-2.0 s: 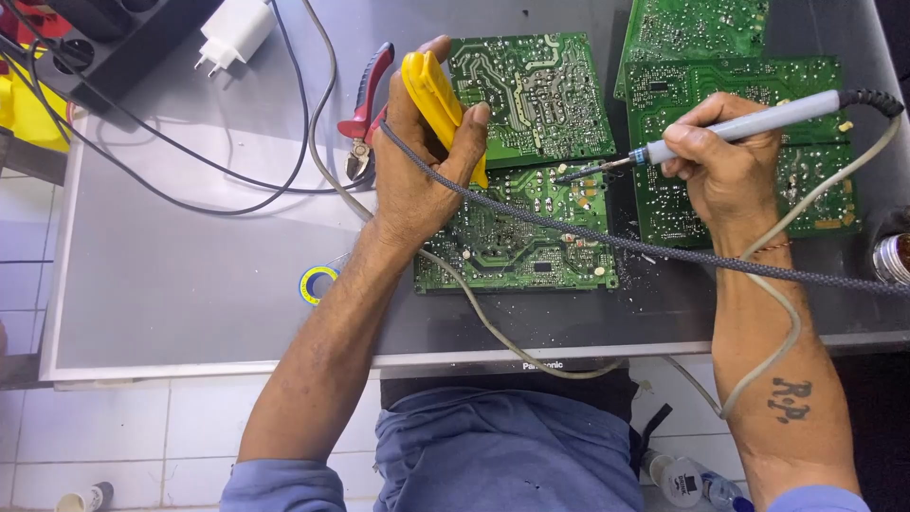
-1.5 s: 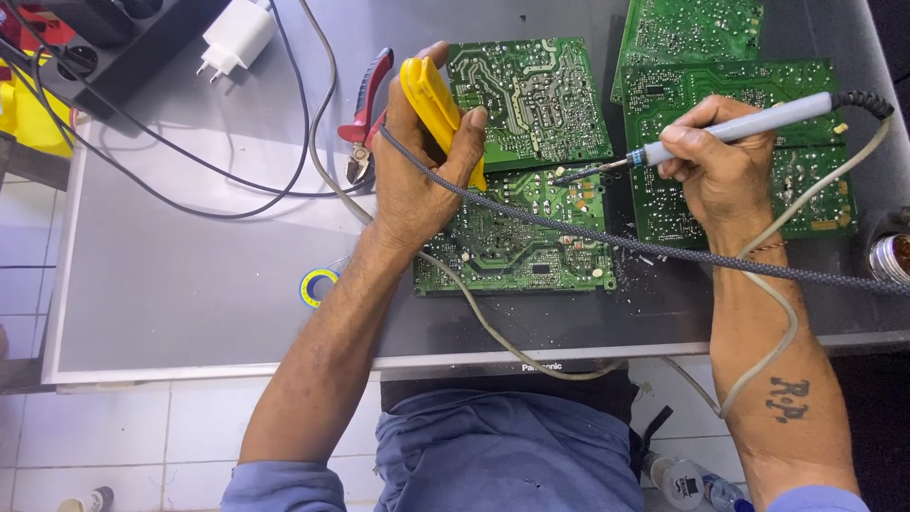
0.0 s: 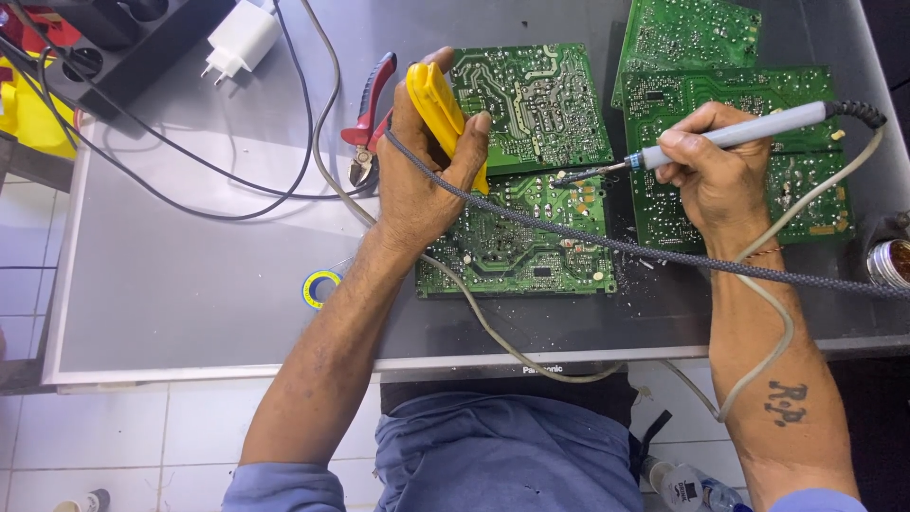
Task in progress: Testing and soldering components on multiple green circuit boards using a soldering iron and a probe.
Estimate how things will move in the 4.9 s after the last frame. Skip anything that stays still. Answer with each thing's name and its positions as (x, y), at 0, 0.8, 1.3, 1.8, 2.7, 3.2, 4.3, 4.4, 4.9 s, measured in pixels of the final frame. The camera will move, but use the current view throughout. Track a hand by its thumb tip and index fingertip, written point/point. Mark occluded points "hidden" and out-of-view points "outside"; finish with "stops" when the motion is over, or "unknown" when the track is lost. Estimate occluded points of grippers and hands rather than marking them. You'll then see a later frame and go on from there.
grey soldering iron: (728, 137) (729, 137) (731, 136) (729, 136) (733, 137) (736, 137) (706, 160) (706, 162) (698, 173)
right hand: (663, 136)/(668, 141) (668, 135)/(671, 141) (670, 137)/(678, 142) (667, 135)/(671, 140) (671, 134)/(677, 139) (674, 135)/(680, 140) (669, 158)/(668, 156) (667, 159)/(669, 155) (659, 161)/(659, 165)

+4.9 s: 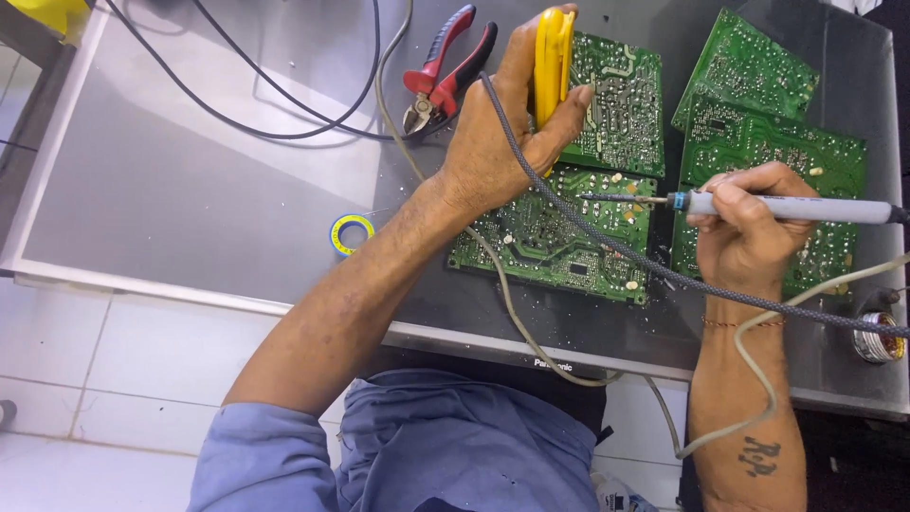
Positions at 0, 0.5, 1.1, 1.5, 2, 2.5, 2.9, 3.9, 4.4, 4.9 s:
grey soldering iron: (761, 206) (740, 211) (758, 209) (752, 212) (733, 209) (723, 207) (721, 205) (726, 206) (730, 207) (722, 204)
right hand: (725, 186)/(723, 190) (708, 190)/(708, 194) (728, 192)/(728, 199) (721, 194)/(719, 196) (702, 191)/(702, 198) (688, 186)/(691, 195) (688, 186)/(691, 192) (690, 185)/(693, 192) (697, 186)/(702, 191) (689, 181)/(691, 189)

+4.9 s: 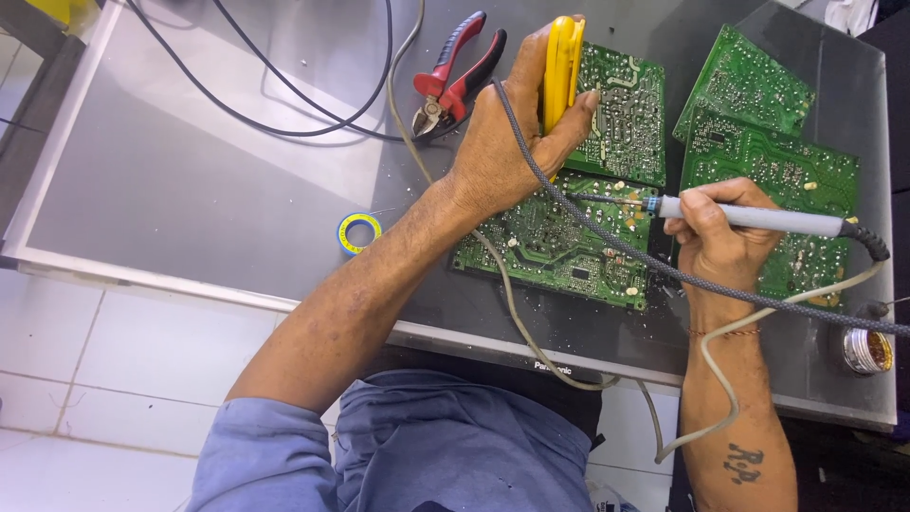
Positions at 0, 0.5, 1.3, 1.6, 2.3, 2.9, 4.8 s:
grey soldering iron: (722, 213) (727, 213) (752, 218) (765, 219) (776, 210) (823, 330) (755, 335)
yellow test probe: (560, 92) (561, 91) (566, 95) (555, 172) (574, 214) (551, 394) hidden
left hand: (594, 99)/(578, 27) (595, 100)/(575, 28) (611, 95)/(590, 27) (599, 181)/(583, 134) (568, 237)/(559, 206) (571, 437)/(553, 392) outside
right hand: (690, 190)/(692, 198) (697, 190)/(699, 199) (718, 192)/(724, 199) (742, 197)/(746, 201) (755, 189)/(757, 198) (848, 332)/(817, 325) (752, 333)/(746, 317)

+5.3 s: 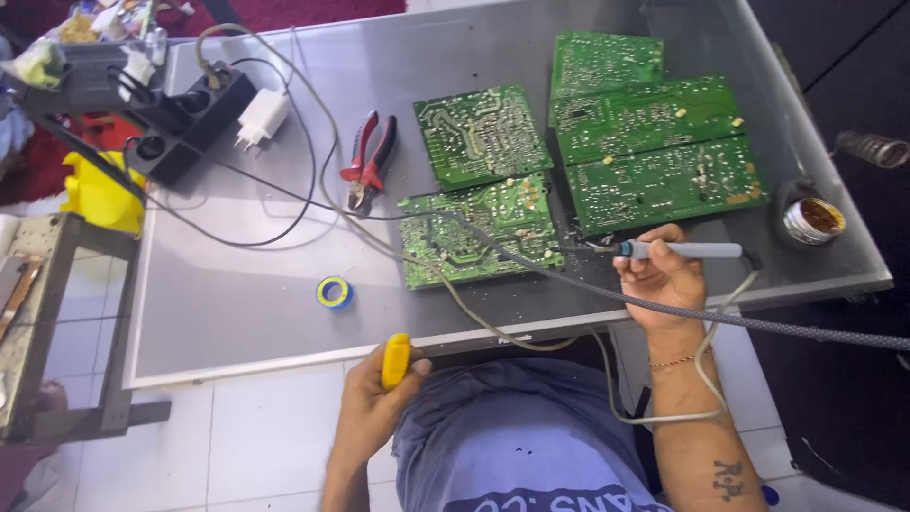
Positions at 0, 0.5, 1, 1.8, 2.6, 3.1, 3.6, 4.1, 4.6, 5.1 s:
grey soldering iron: (663, 250) (662, 257) (662, 254) (663, 255) (655, 253) (655, 255) (666, 243) (652, 223) (643, 203) (710, 272)
yellow test probe: (395, 360) (408, 339) (406, 318) (275, 293) (346, 288) (368, 341) (408, 269) (415, 270) (422, 279) (419, 277)
left hand: (427, 365)/(421, 370) (435, 339)/(428, 337) (437, 324)/(421, 300) (276, 254)/(265, 254) (333, 264)/(303, 250) (335, 321)/(353, 323) (426, 256)/(422, 256) (437, 258)/(427, 257) (439, 263)/(428, 262) (442, 264)/(428, 261)
right hand: (655, 245)/(649, 244) (656, 245)/(646, 244) (657, 246)/(648, 244) (655, 245)/(646, 245) (642, 248)/(637, 245) (643, 248)/(637, 247) (649, 231)/(648, 239) (630, 210)/(631, 216) (612, 190)/(614, 192) (699, 259)/(704, 271)

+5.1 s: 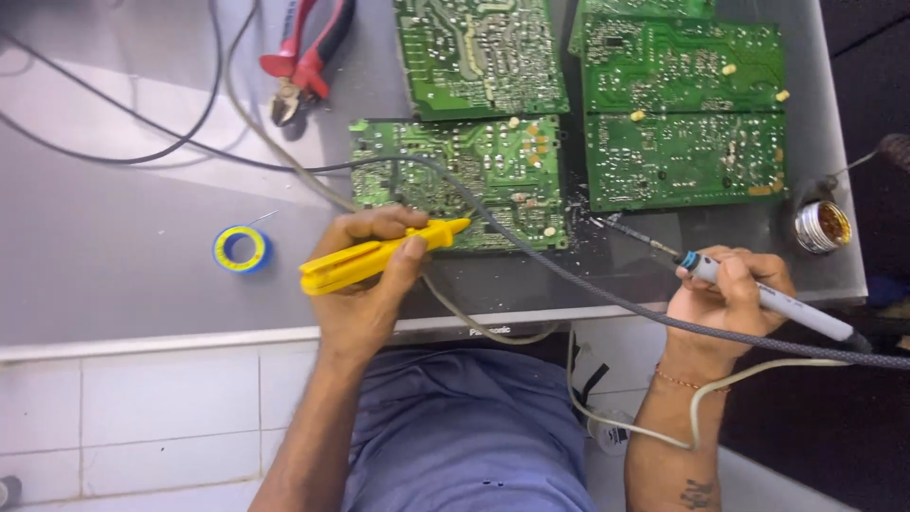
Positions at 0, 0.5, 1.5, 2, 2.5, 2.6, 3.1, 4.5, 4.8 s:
grey soldering iron: (734, 282) (746, 287) (691, 297) (688, 295) (688, 295) (688, 296) (694, 297) stops
right hand: (724, 264)/(726, 278) (736, 269)/(737, 275) (662, 261)/(675, 262) (661, 261)/(672, 266) (661, 262)/(672, 265) (661, 262)/(672, 266) (669, 269)/(679, 268) (667, 260)/(676, 266) (673, 266)/(680, 268)

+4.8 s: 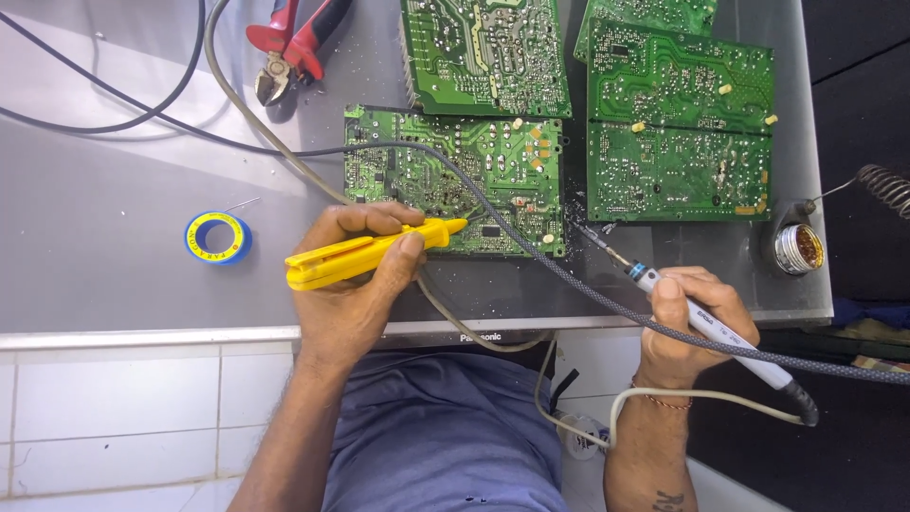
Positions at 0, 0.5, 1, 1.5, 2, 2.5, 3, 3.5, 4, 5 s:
grey soldering iron: (691, 310) (685, 303) (690, 307) (711, 319) (727, 317) (697, 309) (696, 305) (710, 311) (702, 307) (712, 315)
yellow test probe: (374, 253) (373, 252) (373, 252) (373, 252) (373, 251) (376, 253) (475, 337) (534, 326) (550, 320) (548, 326)
left hand: (415, 238)/(393, 228) (413, 239)/(394, 229) (414, 238)/(394, 229) (413, 238)/(393, 229) (413, 237)/(393, 231) (414, 241)/(394, 231) (519, 336)/(500, 317) (572, 329)/(551, 301) (585, 323)/(569, 292) (581, 337)/(573, 303)
right hand: (666, 281)/(672, 283) (660, 272)/(666, 280) (665, 277)/(671, 282) (689, 289)/(693, 294) (708, 288)/(706, 292) (671, 281)/(675, 285) (668, 271)/(674, 277) (683, 284)/(683, 288) (674, 275)/(678, 282) (697, 285)/(697, 293)

